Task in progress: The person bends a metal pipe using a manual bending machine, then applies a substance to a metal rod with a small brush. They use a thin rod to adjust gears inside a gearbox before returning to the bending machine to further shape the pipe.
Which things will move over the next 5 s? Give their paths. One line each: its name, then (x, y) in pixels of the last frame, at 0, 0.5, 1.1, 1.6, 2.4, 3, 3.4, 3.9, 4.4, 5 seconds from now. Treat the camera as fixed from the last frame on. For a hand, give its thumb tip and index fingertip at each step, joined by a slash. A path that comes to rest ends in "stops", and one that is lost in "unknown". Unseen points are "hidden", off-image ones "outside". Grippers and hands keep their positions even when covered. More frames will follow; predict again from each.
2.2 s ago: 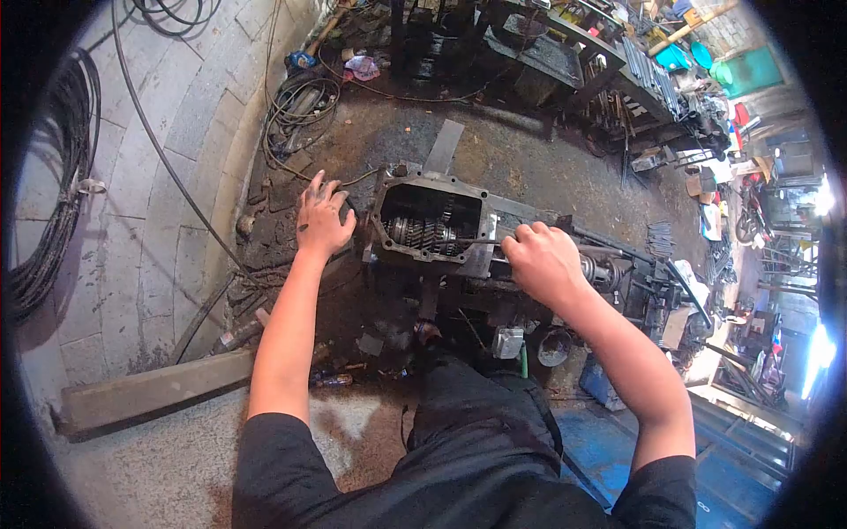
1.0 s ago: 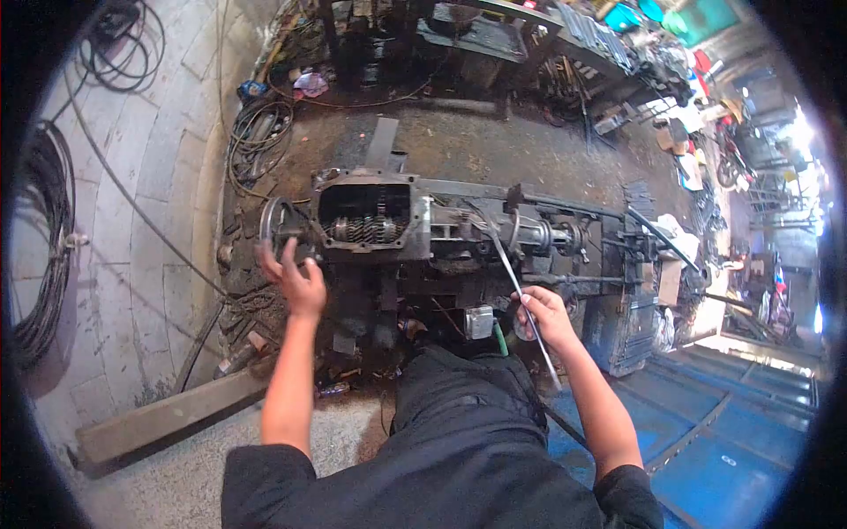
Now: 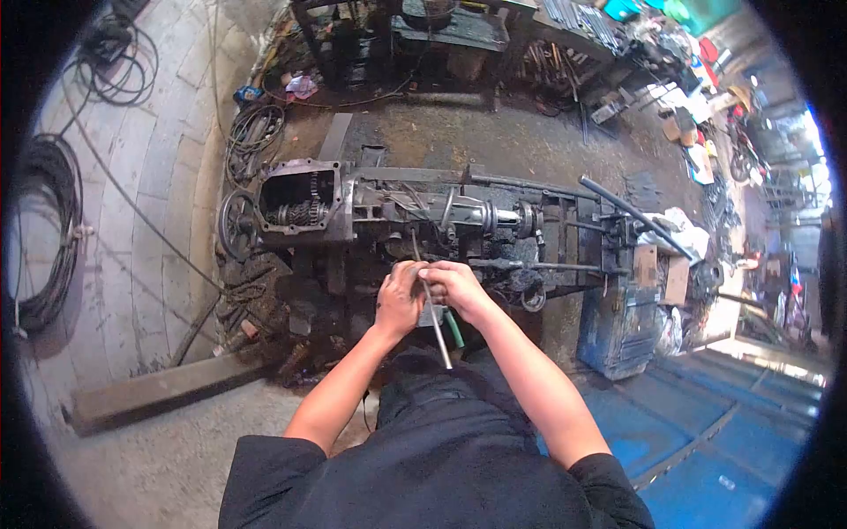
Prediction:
thin metal rod: (431, 304) (396, 298) stops
long thick steel pipe: (641, 217) (641, 217) (640, 216) (628, 210) (609, 207) (601, 204) (597, 204) (598, 204) (572, 207) (583, 202)
green switch lever: (454, 329) (451, 319) (444, 314) hidden hidden hidden hidden hidden hidden hidden
left hand: (425, 288)/(425, 264) (484, 316)/(475, 306) (481, 310)/(451, 314) (498, 180)/(484, 182) (497, 176)/(487, 180) (496, 183)/(492, 180) stops
right hand: (424, 269)/(420, 274) (552, 275)/(537, 269) (626, 232)/(637, 207) (623, 228)/(626, 211) (610, 227)/(613, 206) (605, 227)/(607, 205) (602, 227)/(607, 204) (601, 231)/(607, 206) (611, 238)/(607, 213) (606, 231)/(605, 208)

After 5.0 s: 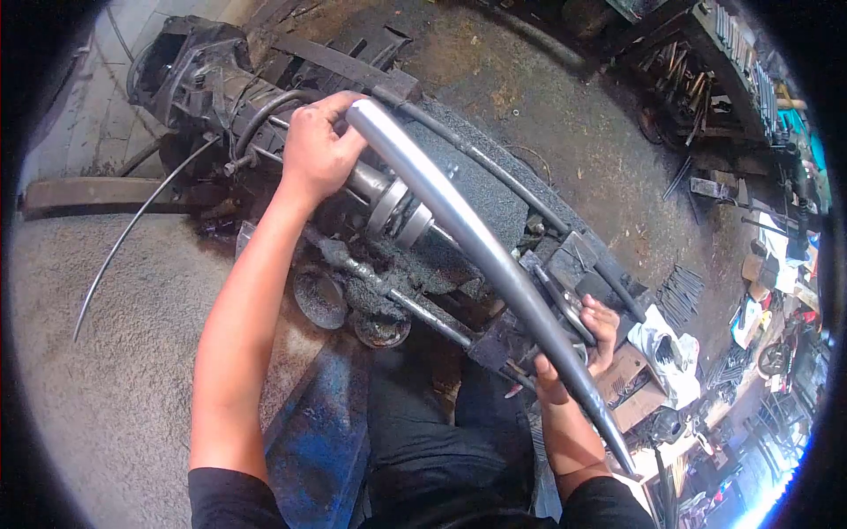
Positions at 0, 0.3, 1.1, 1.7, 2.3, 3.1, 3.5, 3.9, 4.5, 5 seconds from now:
long thick steel pipe: (506, 275) (535, 296) (474, 282) (478, 287) (568, 346) (571, 381) (574, 385) (569, 388) (568, 403) (568, 399)
green switch lever: hidden hidden hidden hidden (238, 348) (241, 319) (231, 327) stops
left hand: (369, 120)/(374, 106) (354, 130)/(369, 113) (367, 144)/(377, 109) (363, 148)/(379, 112) (315, 237)/(317, 214) (256, 319)/(248, 305) (267, 327)/(246, 305) (266, 325)/(247, 302) (283, 333)/(247, 297) (287, 338)/(246, 300)
right hand: (534, 362)/(584, 313) (540, 362)/(590, 309) (564, 363)/(580, 325) (558, 376)/(579, 324) (523, 421)/(596, 357) (541, 382)/(565, 352) (539, 380)/(571, 354) (535, 381)/(569, 345) (529, 388)/(565, 360) (531, 376)/(564, 359)

